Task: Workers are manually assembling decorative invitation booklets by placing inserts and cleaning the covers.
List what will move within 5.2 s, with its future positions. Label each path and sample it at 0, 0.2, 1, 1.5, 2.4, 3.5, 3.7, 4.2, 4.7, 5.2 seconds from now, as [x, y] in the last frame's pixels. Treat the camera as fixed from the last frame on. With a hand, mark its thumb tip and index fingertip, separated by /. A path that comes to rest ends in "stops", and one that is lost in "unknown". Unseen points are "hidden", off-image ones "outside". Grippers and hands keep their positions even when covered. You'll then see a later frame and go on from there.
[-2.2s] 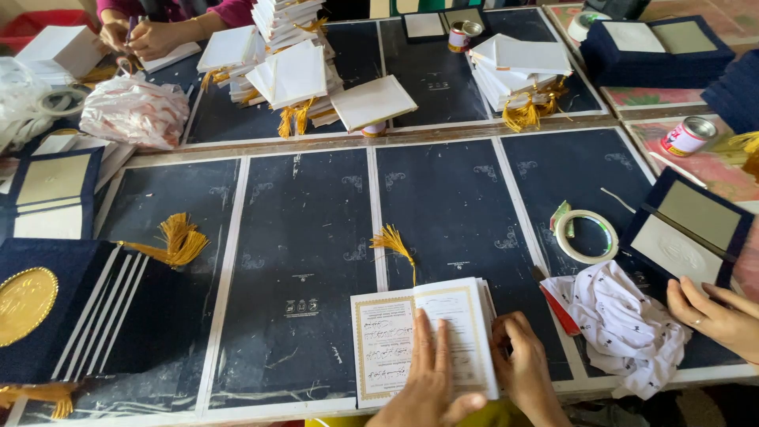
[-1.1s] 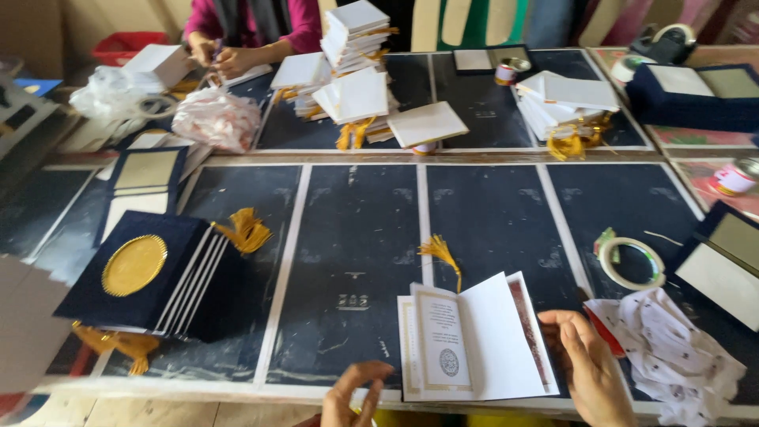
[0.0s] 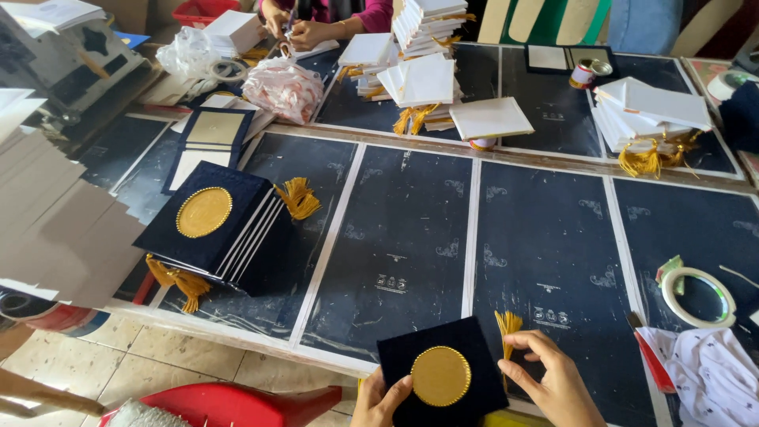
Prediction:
navy booklet with gold medallion and tassel: [441, 374] [441, 366] [200, 209] [194, 207] [280, 197] stops
navy cover with gold medallion: outside outside outside outside outside outside outside [739, 259] [514, 311] [494, 338]
left hand: [412, 374]/[419, 365] [398, 354]/[390, 343] [178, 232]/[189, 253] [150, 228]/[166, 258] [453, 324]/[443, 305] [448, 319]/[446, 314] [448, 320]/[446, 314] [451, 314]/[449, 313] [458, 315]/[436, 286] [430, 327]/[429, 290]
right hand: [504, 361]/[500, 340] [498, 368]/[482, 341] [518, 353]/[506, 343] [520, 348]/[508, 343] [531, 380]/[528, 364] outside outside outside [509, 380]/[503, 357] [624, 361]/[623, 346]

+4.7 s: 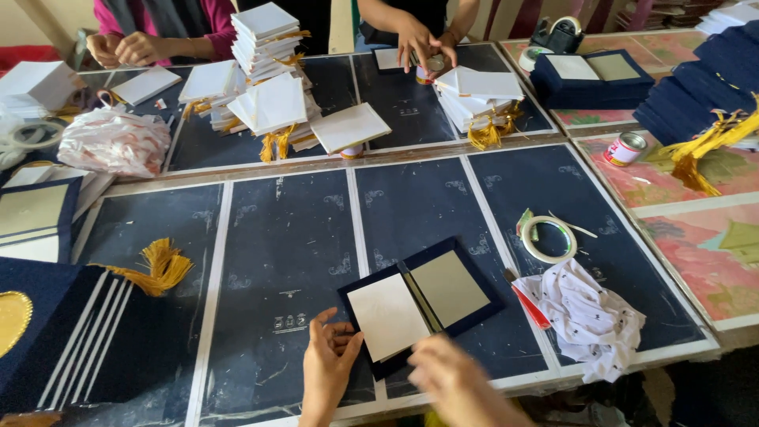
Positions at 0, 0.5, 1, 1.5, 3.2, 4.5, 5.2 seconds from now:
navy cover with gold medallion: [419, 304] [411, 332] [405, 332] stops
white booklet insert with gold tassel: [350, 127] [350, 127] [350, 127] [346, 133] [345, 312] [474, 394] [478, 394]
red utility knife: [529, 304] hidden hidden hidden [537, 297] [434, 390] [438, 388]
white patterned cloth: [586, 317] [586, 317] [586, 317] [586, 317] [615, 292] [608, 302] [608, 302]
left hand: [360, 332]/[334, 309] [337, 355]/[329, 316] [315, 141]/[311, 149] [328, 126]/[312, 132] [338, 334]/[336, 304] [449, 396]/[460, 374] [453, 398]/[463, 380]
right hand: [416, 381]/[407, 359] [509, 319]/[507, 306] [494, 319]/[496, 310] [487, 319]/[492, 321] [538, 277]/[560, 264] [449, 402]/[430, 370] [450, 401]/[435, 369]

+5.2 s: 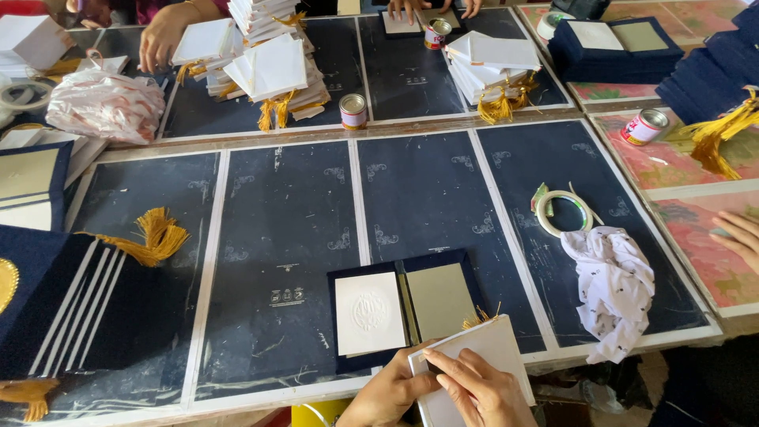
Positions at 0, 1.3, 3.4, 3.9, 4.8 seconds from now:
white booklet insert with gold tassel: [474, 374] [475, 351] [443, 329] [472, 334] [500, 352]
red utility knife: [434, 366] hidden hidden [589, 396] [571, 365]
left hand: [449, 377]/[460, 359] [442, 364]/[442, 330] [413, 346]/[404, 313] [445, 349]/[438, 315] [465, 353]/[462, 335]
right hand: [446, 379]/[432, 347] [655, 422]/[638, 425] [626, 166]/[611, 149] [663, 170]/[657, 173] [537, 365]/[544, 345]

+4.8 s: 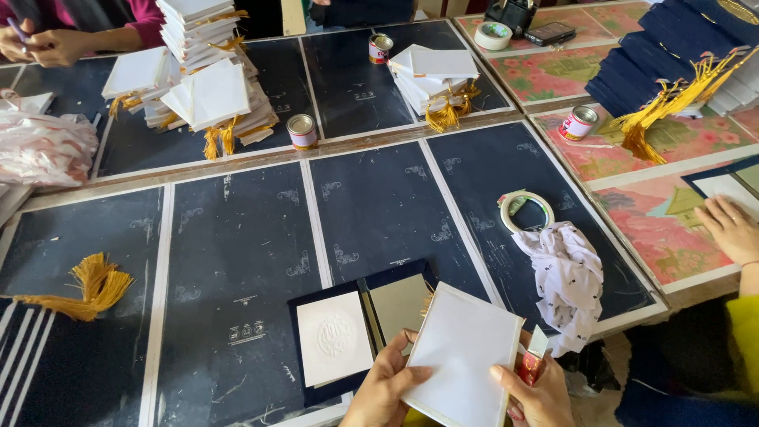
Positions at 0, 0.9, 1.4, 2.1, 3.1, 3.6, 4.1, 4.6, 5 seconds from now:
white booklet insert with gold tassel: [463, 357] [460, 425] [462, 416] [436, 363] [429, 371] [433, 372] [437, 374] [440, 370] [414, 332]
red utility knife: [531, 359] [529, 382] [517, 328] [591, 343] [524, 349] [465, 345] [470, 350] [503, 353] [627, 376]
white tape backing strip: hidden hidden hidden hidden hidden hidden hidden [477, 319] [514, 332]
left hand: [424, 364]/[422, 347] [424, 415]/[453, 415] [409, 415]/[443, 405] [392, 376]/[399, 362] [423, 374]/[407, 355] [439, 388]/[430, 358] [449, 396]/[433, 366] [437, 385]/[419, 370] [406, 348]/[393, 332]
right hand: [499, 364]/[505, 343] outside/[479, 407] [497, 347]/[501, 352] [548, 349]/[535, 323] [505, 349]/[508, 308] [467, 355]/[458, 315] [466, 355]/[457, 323] [503, 346]/[492, 316] [618, 377]/[617, 355]

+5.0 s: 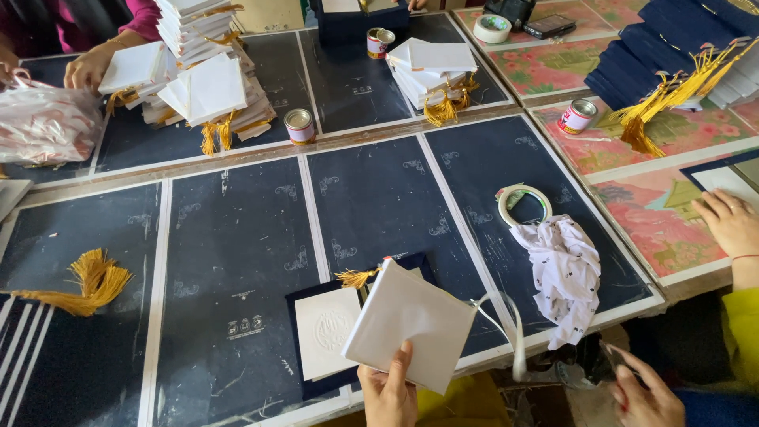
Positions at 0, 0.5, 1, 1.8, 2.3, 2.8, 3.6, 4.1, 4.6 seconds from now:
white booklet insert with gold tassel: [409, 326] [422, 329] [415, 325] [377, 295] [404, 303] [418, 300] [424, 304] [421, 301] [436, 309]
red utility knife: [621, 368] [549, 356] [533, 349] hidden hidden hidden hidden hidden hidden
white tape backing strip: [510, 326] [506, 356] [490, 348] [511, 398] hidden hidden hidden hidden hidden
left hand: [402, 342]/[389, 326] [416, 350]/[395, 327] [410, 341]/[388, 316] [369, 315]/[346, 293] [386, 310]/[371, 290] [398, 310]/[386, 293] [404, 313]/[392, 294] [403, 311]/[392, 292] [414, 313]/[404, 294]
right hand: [612, 369]/[612, 348] [527, 362]/[513, 355] [508, 351]/[493, 350] [678, 234]/[672, 230] [700, 213]/[684, 197] [732, 180]/[703, 169] [548, 206]/[532, 202] [537, 188]/[525, 186] [556, 325]/[575, 306]

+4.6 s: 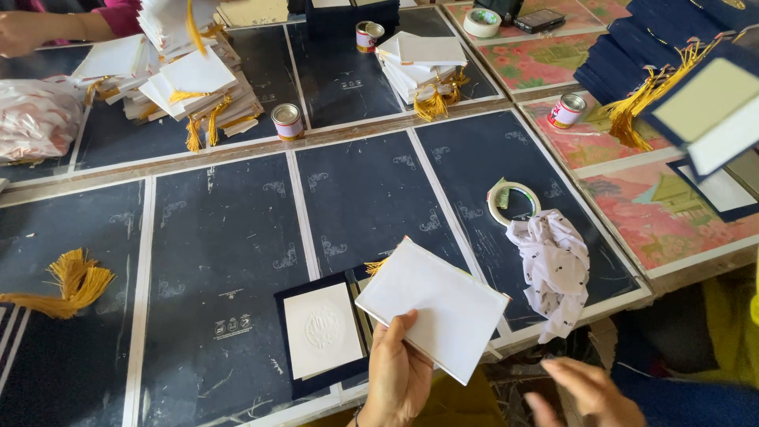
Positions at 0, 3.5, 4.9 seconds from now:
white booklet insert with gold tassel: [433, 308] [521, 365] [510, 365]
left hand: [412, 313]/[400, 293] [492, 362]/[483, 342] [480, 343]/[487, 343]
right hand: [552, 323]/[572, 304] [581, 366]/[567, 328] [679, 343]/[677, 310]

